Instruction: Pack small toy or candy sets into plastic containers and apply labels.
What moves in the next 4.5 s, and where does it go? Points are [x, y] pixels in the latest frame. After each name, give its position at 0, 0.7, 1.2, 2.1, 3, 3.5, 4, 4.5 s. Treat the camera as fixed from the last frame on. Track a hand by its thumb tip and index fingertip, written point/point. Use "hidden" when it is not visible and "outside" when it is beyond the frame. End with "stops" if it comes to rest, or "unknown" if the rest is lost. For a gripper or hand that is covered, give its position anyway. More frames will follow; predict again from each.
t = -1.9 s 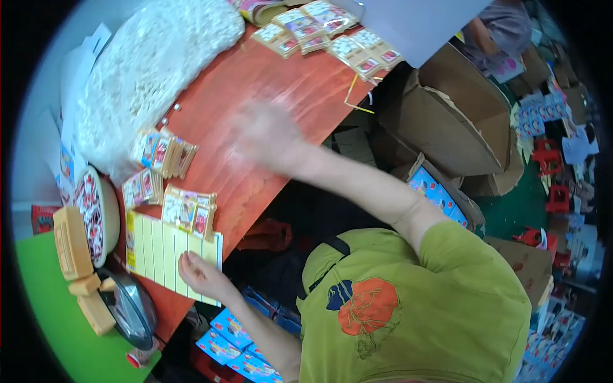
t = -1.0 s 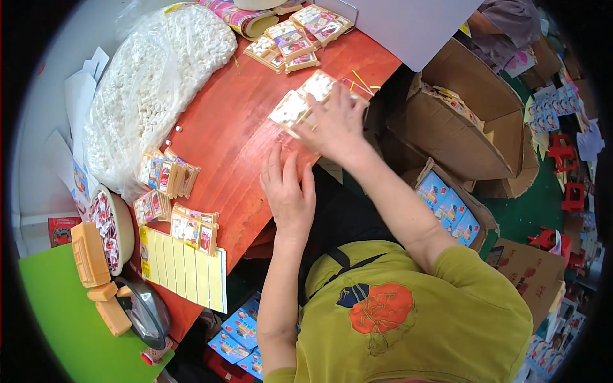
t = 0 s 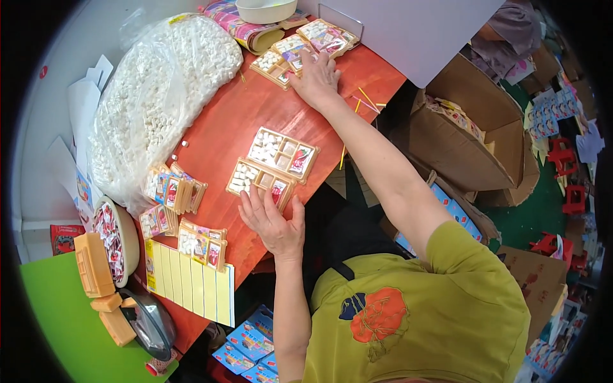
tan plastic candy tray: [273, 70] [273, 70] [271, 70] [225, 117] [221, 132] stops
tan plastic candy tray: hidden hidden hidden [256, 90] [241, 103] stops
candy tray with purple label: [295, 53] [359, 63] [371, 60] [371, 60] [343, 61] [277, 53] [269, 74] [269, 74]
candy tray with pink label: [326, 36] [326, 36] [296, 43] [308, 42] [290, 55] stops
stack of blue-labelled candy trays: [174, 189] [174, 189] [174, 189] [174, 189] [174, 189] [174, 189] [171, 187] [170, 174]
left hand: [293, 197]/[265, 188] [287, 202]/[268, 193] [288, 85]/[279, 76] [270, 104]/[251, 89] [253, 138]/[236, 124] [251, 264]/[237, 261] [160, 197]/[171, 189] [174, 188]/[181, 182]
right hand: [289, 76]/[307, 47] [359, 88]/[374, 59] [303, 74]/[298, 49] [308, 71]/[318, 48] [352, 85]/[355, 59] [275, 60]/[282, 38] [163, 187]/[183, 176] [172, 174]/[191, 161]

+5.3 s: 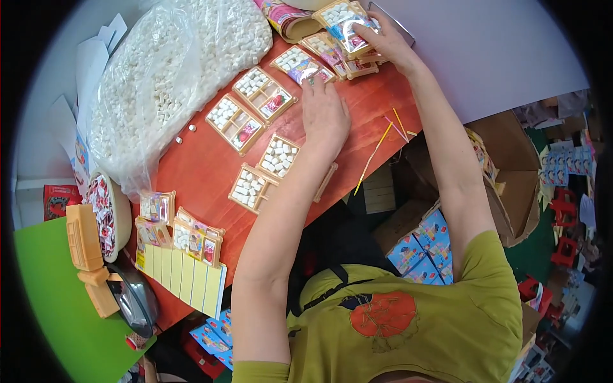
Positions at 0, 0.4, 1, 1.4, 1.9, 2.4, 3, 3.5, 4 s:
stack of blue-labelled candy trays: [349, 27] [337, 38] [339, 39] [341, 36] [327, 41] stops
stack of candy trays with yellow top label: [197, 237] [197, 237] [197, 237] [197, 237] [197, 237] [192, 227] [150, 215] [150, 208] [186, 211]
candy tray with pink label: [153, 234] [153, 234] [153, 234] [153, 234] [153, 234] [153, 234] [154, 243] [154, 237] [163, 213]
left hand: [340, 99]/[327, 88] [337, 123]/[332, 111] outside [417, 382]/outside [300, 291]/[306, 288] [267, 294]/[259, 289] [162, 241]/[162, 244] [165, 223]/[171, 233] [174, 208]/[169, 216]
right hand: [354, 26]/[365, 21] [359, 22]/[372, 3] [296, 89]/[299, 70] [308, 71]/[302, 60] [236, 215]/[222, 209] [208, 241]/[192, 209] [168, 225]/[151, 197] [169, 222]/[147, 189] [205, 228]/[181, 194]

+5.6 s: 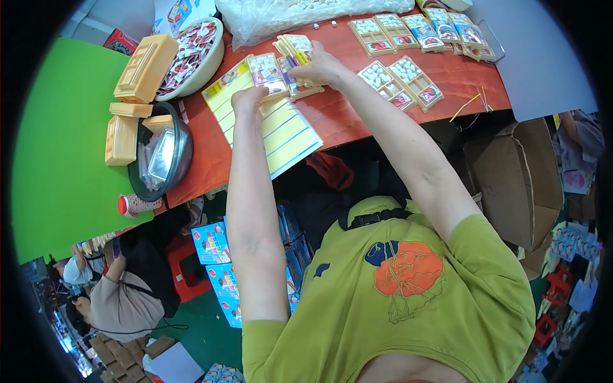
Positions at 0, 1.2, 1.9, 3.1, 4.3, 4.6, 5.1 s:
stack of candy trays with yellow top label: [298, 57] [482, 55] [496, 81] [503, 90] [499, 81] [498, 77] [495, 77]
candy tray with pink label: [267, 76] [424, 46] [465, 76] [469, 74] stops
candy tray with purple label: [297, 80] [426, 77] [451, 93] [457, 97] hidden hidden hidden
left hand: [269, 87]/[263, 86] [419, 56]/[407, 45] [455, 76]/[453, 72] [464, 91]/[454, 68] [464, 94]/[458, 75] stops
right hand: [292, 76]/[315, 47] [463, 77]/[481, 52] [481, 91]/[503, 78] [480, 95]/[496, 94] [480, 89]/[500, 86] [472, 73]/[496, 76] [474, 89]/[492, 72]

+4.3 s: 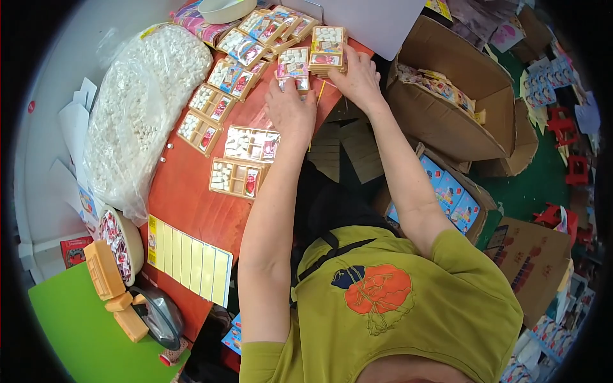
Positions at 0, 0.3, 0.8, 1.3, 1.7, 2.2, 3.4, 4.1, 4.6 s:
tan plastic candy tray: [237, 178] [237, 178] [237, 178] [237, 178] [237, 178] [237, 178] [237, 178] [223, 190] [212, 212]
tan plastic candy tray: [252, 145] [252, 145] [252, 145] [252, 145] [252, 145] [252, 145] [252, 145] [238, 157] [228, 178]
stack of candy trays with yellow top label: [328, 49] [328, 42] [326, 45] [325, 40] [331, 40] [331, 40] [328, 34] [331, 42] [331, 42]
candy tray with pink label: [293, 68] [294, 68] [294, 69] [295, 70] [299, 68] [298, 63] [311, 55] [310, 61] [310, 61]
candy tray with purple label: hidden hidden hidden [280, 83] [310, 95] [293, 86] [291, 77] stops
left hand: [312, 94]/[291, 81] [310, 94]/[289, 82] [313, 94]/[291, 84] [318, 98]/[293, 88] [331, 100]/[299, 91] [329, 110]/[307, 100] [316, 98]/[314, 88] [270, 196]/[255, 185] [245, 224]/[239, 214]
right hand: [325, 70]/[344, 42] [306, 61]/[336, 33] [321, 73]/[329, 33] [347, 64]/[325, 34] [312, 65]/[312, 38] [299, 83]/[310, 66] [320, 67]/[331, 41] [270, 155]/[261, 128] [253, 186]/[247, 163]

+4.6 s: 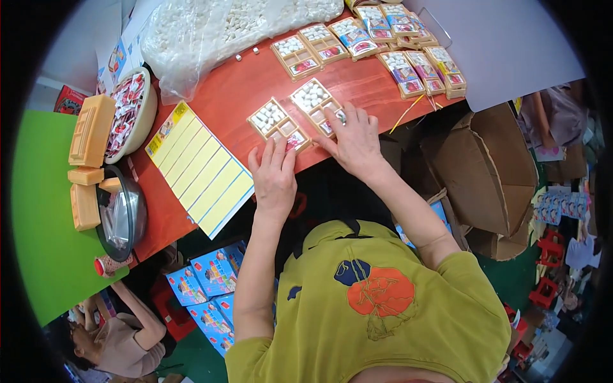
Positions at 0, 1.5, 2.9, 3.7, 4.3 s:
tan plastic candy tray: [279, 127] [265, 143] stops
yellow label backing sheet: [199, 169] [203, 178] [230, 207] [242, 221] [212, 226]
yellow printed label strip: [166, 128] [161, 149] [184, 164] [198, 158] [203, 136]
left hand: [289, 162]/[291, 150] [219, 226]/[212, 224] [178, 206]/[177, 202] [183, 208]/[183, 205] [164, 231]/[162, 227]
right hand: [322, 132]/[331, 109] [240, 224]/[219, 207] [180, 201]/[177, 198] [188, 201]/[185, 196] [199, 143]/[198, 141]

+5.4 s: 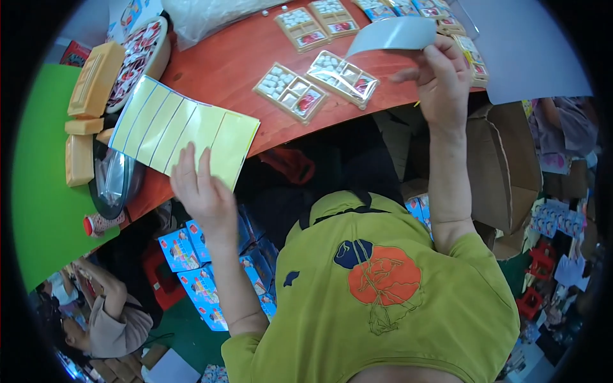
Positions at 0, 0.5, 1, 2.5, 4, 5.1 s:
tan plastic candy tray: [290, 92] [290, 92] [290, 92] [290, 92] [290, 92] [306, 145]
yellow label backing sheet: [184, 134] [208, 132] stops
yellow printed label strip: [391, 35] [365, 94] [336, 121] [292, 98] [282, 111] [316, 138]
left hand: [216, 173]/[211, 147] [344, 111]/[343, 90] [344, 121]/[342, 107] [242, 122]/[263, 115] [258, 124]/[254, 129] [306, 143]/[314, 135]
right hand: [435, 49]/[425, 38] [399, 90]/[382, 84] [352, 99]/[343, 92] [320, 78]/[316, 80] [304, 95]/[308, 92] [335, 126]/[335, 121]

